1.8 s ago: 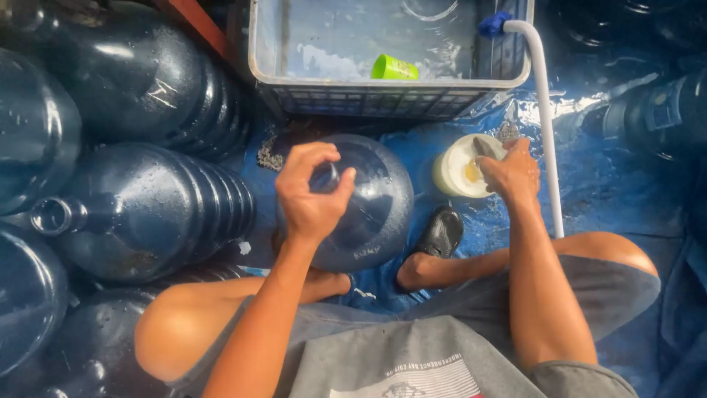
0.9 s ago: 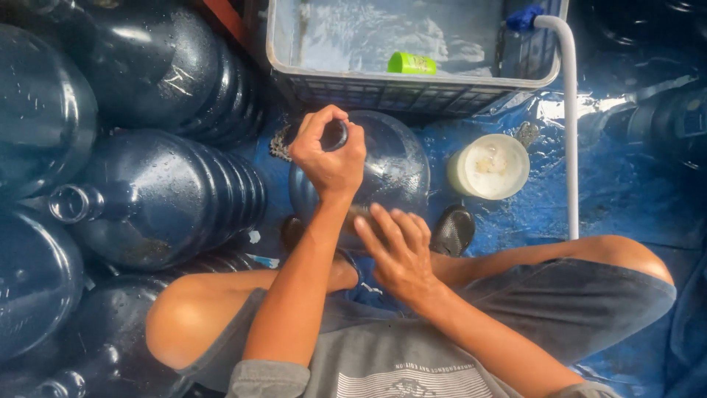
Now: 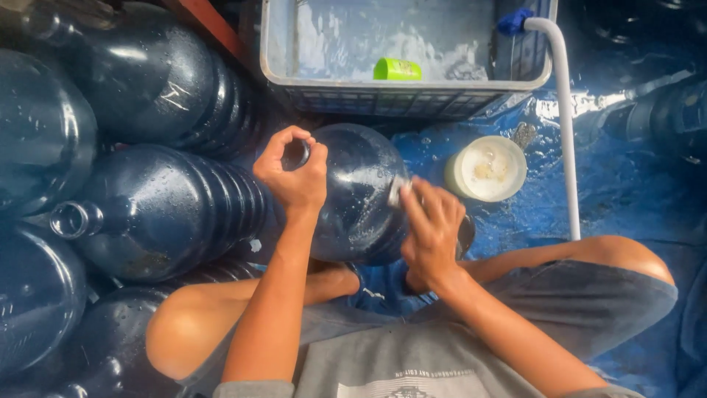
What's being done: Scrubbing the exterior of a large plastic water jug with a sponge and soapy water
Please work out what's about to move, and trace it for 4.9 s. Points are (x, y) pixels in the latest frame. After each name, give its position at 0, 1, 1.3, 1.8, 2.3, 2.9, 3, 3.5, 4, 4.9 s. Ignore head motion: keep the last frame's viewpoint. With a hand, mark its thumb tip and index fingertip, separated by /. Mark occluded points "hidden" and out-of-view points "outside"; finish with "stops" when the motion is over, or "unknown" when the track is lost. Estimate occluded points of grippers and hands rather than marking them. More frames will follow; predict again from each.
large blue plastic water jug: (345, 193) (341, 198) (337, 197) (340, 208) (342, 208) (343, 216) (344, 214) (352, 220) (357, 229) (328, 218)
small gray-brown sponge: (399, 192) (372, 237) (373, 230) (409, 199) (352, 227) (391, 180) (364, 214) (363, 190) (368, 157) (382, 223)
left hand: (317, 144)/(312, 139) (310, 151)/(306, 146) (300, 147)/(295, 143) (316, 157)/(310, 152) (318, 160)/(314, 156) (340, 163)/(330, 159) (341, 162)/(330, 161) (349, 175)/(345, 183) (370, 199)/(369, 174) (296, 192)/(289, 196)
right hand: (421, 216)/(402, 191) (398, 251)/(373, 237) (387, 243)/(374, 230) (415, 220)/(414, 197) (385, 244)/(355, 229) (413, 201)/(395, 177) (392, 237)/(362, 213) (364, 211)/(368, 179) (389, 179)/(366, 157) (405, 234)/(384, 219)

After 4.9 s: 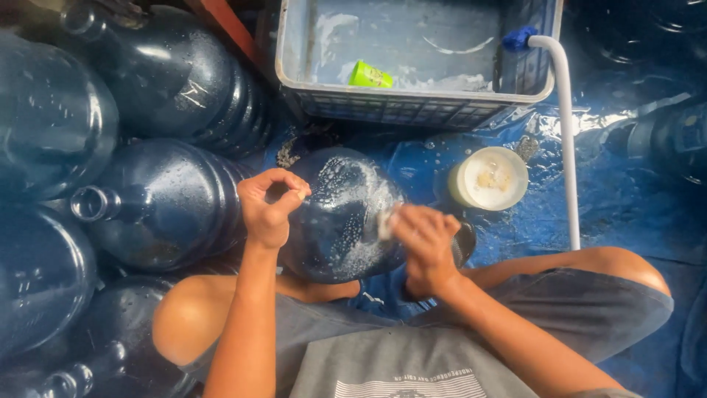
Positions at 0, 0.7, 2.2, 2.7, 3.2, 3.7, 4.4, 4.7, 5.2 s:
large blue plastic water jug: (336, 216) (338, 214) (346, 212) (347, 208) (346, 212) (351, 212) (356, 219) (361, 226) (353, 227)
small gray-brown sponge: (387, 224) (403, 217) (382, 229) (409, 224) (391, 194) (410, 195) (369, 199) (377, 176) (386, 204)
left hand: (306, 190)/(300, 193) (301, 190)/(293, 187) (304, 192)/(297, 184) (297, 187)/(291, 178) (298, 190)/(294, 180) (310, 190)/(306, 179) (331, 201)/(328, 192) (347, 210)/(345, 199) (343, 189)/(332, 181)
right hand: (409, 235)/(389, 221) (409, 233)/(407, 215) (405, 245)/(384, 234) (416, 242)/(410, 229) (405, 210)/(395, 192) (414, 216)/(417, 193) (393, 220)/(368, 200) (389, 201)/(377, 175) (405, 229)/(388, 205)

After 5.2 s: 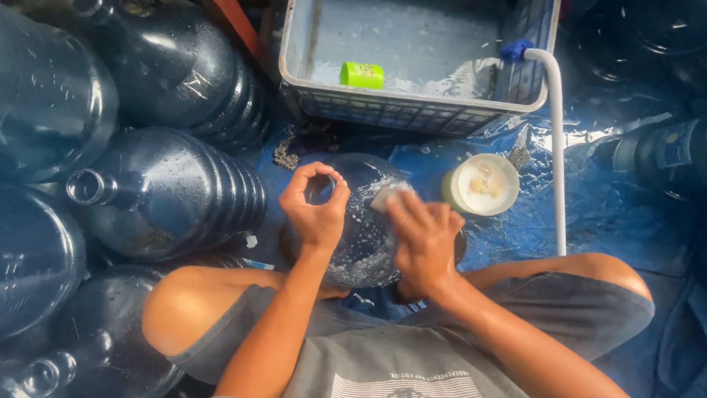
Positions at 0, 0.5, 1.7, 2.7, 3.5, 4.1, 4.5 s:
large blue plastic water jug: (351, 220) (338, 218) (351, 218) (349, 213) (339, 204) stops
small gray-brown sponge: (384, 199) (394, 197) (361, 242) (365, 191) (370, 227) (387, 210) (368, 242)
left hand: (343, 182)/(333, 174) (301, 184)/(292, 165) (330, 212)/(331, 194) (332, 175)/(329, 160) (307, 154)/(293, 140) stops
right hand: (402, 225)/(387, 200) (403, 221)/(397, 200) (395, 261)/(363, 243) (380, 216)/(364, 193) (398, 241)/(371, 228) (391, 236)/(384, 219) (383, 252)/(369, 244)

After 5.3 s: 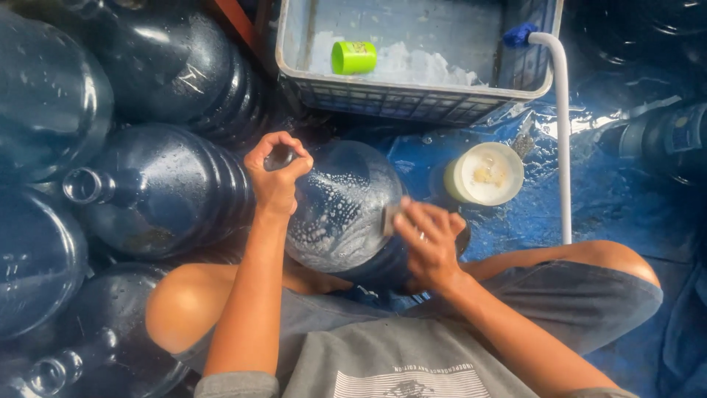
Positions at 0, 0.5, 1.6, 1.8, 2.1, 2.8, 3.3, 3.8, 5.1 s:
small gray-brown sponge: (392, 219) (373, 203) (369, 184) (337, 229) (355, 183) (365, 207) (406, 185) (371, 226) (359, 220)
left hand: (313, 160)/(300, 148) (334, 168)/(322, 155) (332, 165)/(322, 154) (327, 166)/(317, 155) (329, 164)/(319, 153) (317, 161)/(276, 141) (326, 173)/(297, 159) (324, 167)/(298, 152) (329, 171)/(316, 155)
right hand: (414, 233)/(392, 220) (404, 224)/(372, 204) (396, 210)/(367, 183) (376, 245)/(339, 230) (360, 213)/(352, 183) (403, 233)/(368, 207) (422, 207)/(410, 180) (396, 249)/(373, 232) (396, 240)/(356, 222)

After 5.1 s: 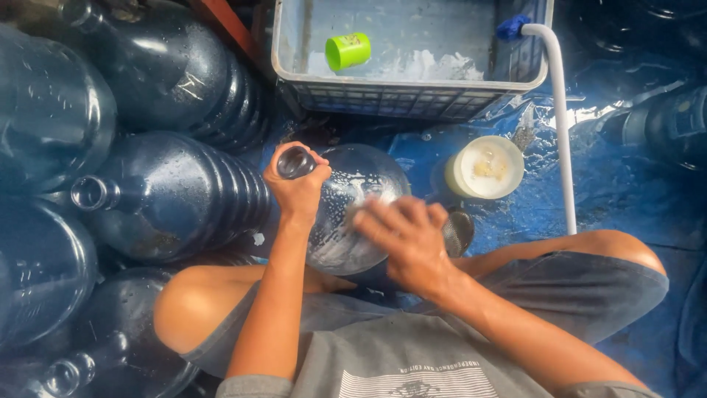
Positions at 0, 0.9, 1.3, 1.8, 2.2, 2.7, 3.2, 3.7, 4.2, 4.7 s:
small gray-brown sponge: (357, 216) (418, 210) (403, 229) (397, 213) (386, 176) (357, 231) (351, 168) (319, 153) (364, 179) (340, 199)
left hand: (326, 169)/(313, 153) (325, 170)/(311, 154) (326, 169)/(311, 153) (327, 172)/(311, 156) (334, 178)/(321, 162) (332, 179)/(318, 164) (326, 154)/(324, 151) (319, 160)/(286, 120) (330, 153)/(314, 131) (328, 150)/(313, 129)
right hand: (394, 234)/(353, 217) (419, 233)/(416, 215) (409, 245)/(403, 234) (420, 231)/(401, 214) (417, 192)/(387, 173) (399, 245)/(356, 233) (366, 202)/(354, 164) (334, 179)/(320, 150) (385, 211)/(370, 177) (377, 236)/(345, 199)

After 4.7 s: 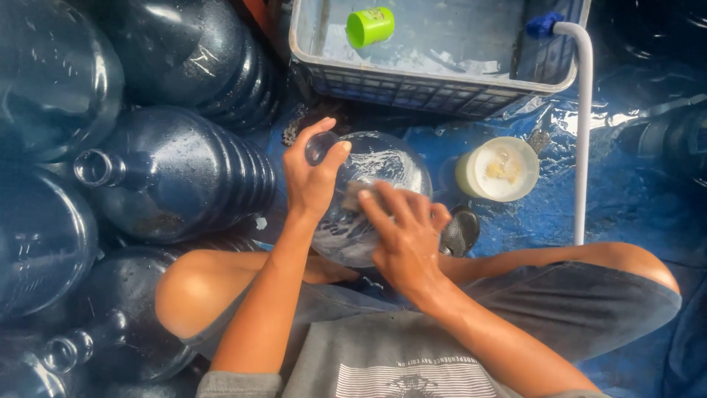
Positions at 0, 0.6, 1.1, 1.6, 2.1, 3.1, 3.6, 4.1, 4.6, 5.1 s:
large blue plastic water jug: (366, 200) (360, 204) (356, 200) (351, 201) (355, 202) (364, 201) (360, 199) (359, 199) (360, 201) (364, 204)
small gray-brown sponge: (357, 196) (398, 196) (405, 233) (401, 211) (374, 236) (406, 212) (408, 233) (409, 222) (414, 229) (406, 192)
left hand: (348, 143)/(333, 119) (340, 160)/(311, 143) (328, 155)/(303, 141) (323, 150)/(299, 137) (328, 151)/(306, 134) (347, 154)/(334, 137) (340, 152)/(324, 134) (339, 150)/(322, 131) (341, 158)/(326, 136) (348, 162)/(336, 142)
right hand: (391, 236)/(362, 196) (420, 223)/(399, 204) (414, 247)/(408, 234) (413, 229)/(407, 213) (406, 251)/(379, 238) (422, 238)/(410, 215) (418, 246)/(409, 235) (415, 239)/(410, 225) (424, 244)/(415, 230) (431, 219)/(415, 194)

